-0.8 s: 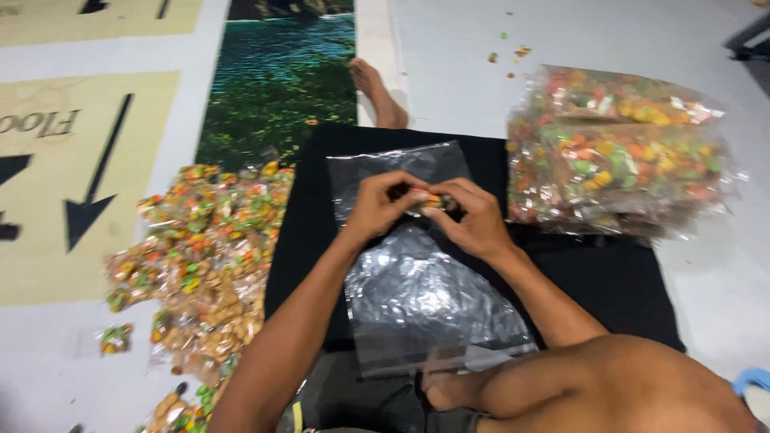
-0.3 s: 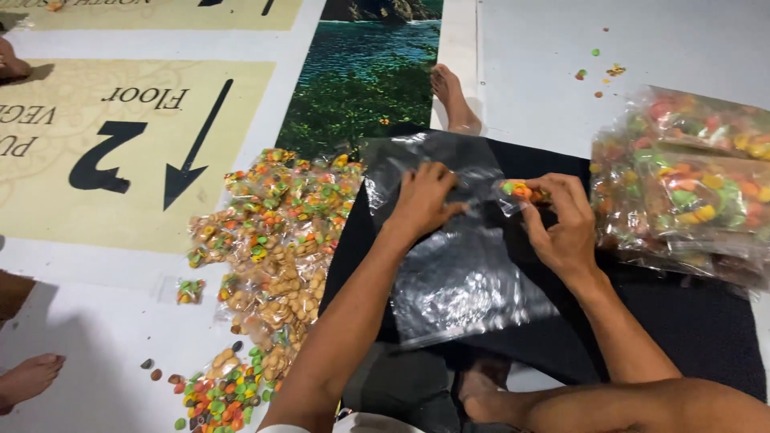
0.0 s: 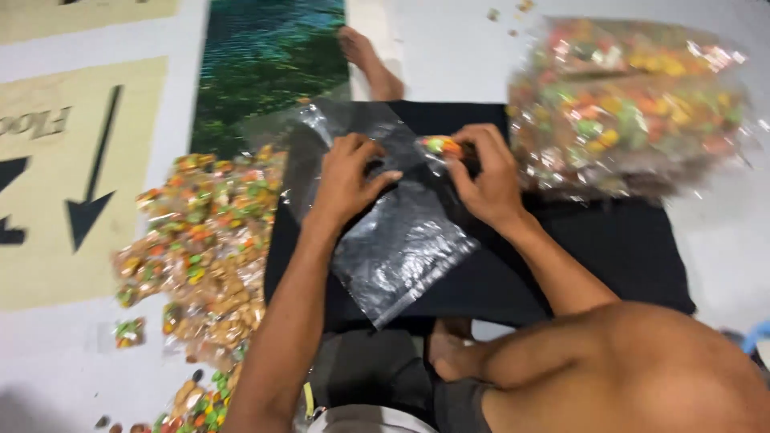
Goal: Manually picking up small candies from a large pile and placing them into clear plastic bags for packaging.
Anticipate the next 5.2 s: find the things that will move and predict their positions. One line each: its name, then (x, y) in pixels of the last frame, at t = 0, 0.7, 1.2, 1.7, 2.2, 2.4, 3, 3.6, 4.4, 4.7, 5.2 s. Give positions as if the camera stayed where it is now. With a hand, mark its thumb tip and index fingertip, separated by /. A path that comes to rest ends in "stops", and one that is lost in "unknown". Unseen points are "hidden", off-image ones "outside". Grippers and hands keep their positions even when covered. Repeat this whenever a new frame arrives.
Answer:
large clear plastic bag: (367, 210) (339, 181) (328, 172) (318, 169) (387, 195) (395, 181) (378, 169) (377, 172) (371, 165) (373, 188) (378, 220)
small packet of colorful candies: (440, 148) (448, 163) (441, 174) (435, 180) (413, 187) (401, 197) (406, 196) (400, 184) (389, 140) (386, 147) (381, 180)
left hand: (399, 176)/(383, 156) (421, 192)/(410, 190) (416, 185)/(408, 184) (407, 166)/(402, 167) (415, 170)/(412, 170) (409, 167)/(406, 164) (369, 153)/(340, 116) (406, 202)/(375, 151) (405, 238)/(416, 206) (405, 271)/(413, 234) (407, 283)/(379, 234)
right hand: (448, 157)/(453, 142) (456, 168)/(459, 160) (456, 176)/(454, 167) (451, 178)/(451, 177) (430, 187)/(423, 188) (409, 209)/(408, 191) (431, 237)/(428, 204) (424, 226)/(417, 194) (404, 199)/(400, 158) (400, 209)/(400, 163) (403, 246)/(394, 200)

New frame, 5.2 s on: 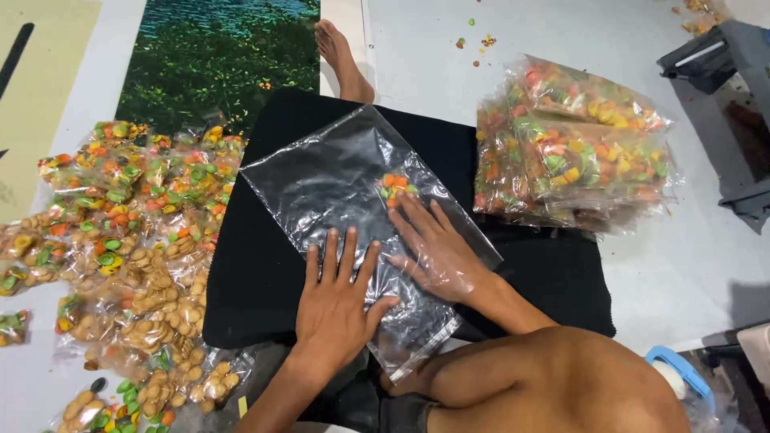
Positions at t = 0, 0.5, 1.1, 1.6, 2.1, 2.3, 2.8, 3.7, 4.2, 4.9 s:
small packet of colorful candies: (396, 189) (377, 145) (364, 137) (349, 138) (344, 127) (342, 126) (336, 120) (296, 124) stops
left hand: (395, 296)/(371, 243) (396, 295)/(372, 243) (395, 295)/(372, 245) (351, 182)/(330, 140) (354, 185)/(334, 144) (353, 184)/(333, 145) (351, 189)/(337, 147) (216, 238)/(204, 220) (97, 249)/(88, 238) (135, 212)/(97, 192)
right hand: (394, 258)/(390, 211) (372, 203)/(372, 163) (364, 194)/(367, 154) (353, 200)/(353, 162) (355, 188)/(346, 148) (353, 184)/(346, 142) (359, 179)/(345, 141) (369, 226)/(353, 188) (364, 222)/(357, 188) (368, 223)/(361, 189)

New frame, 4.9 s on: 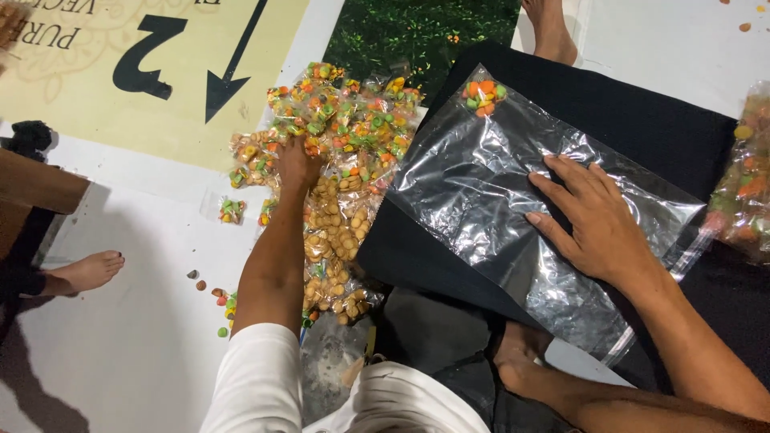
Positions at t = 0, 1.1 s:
small packet of colorful candies: (308, 144) (438, 113)
left hand: (323, 157)/(303, 136) (396, 83)/(454, 104)

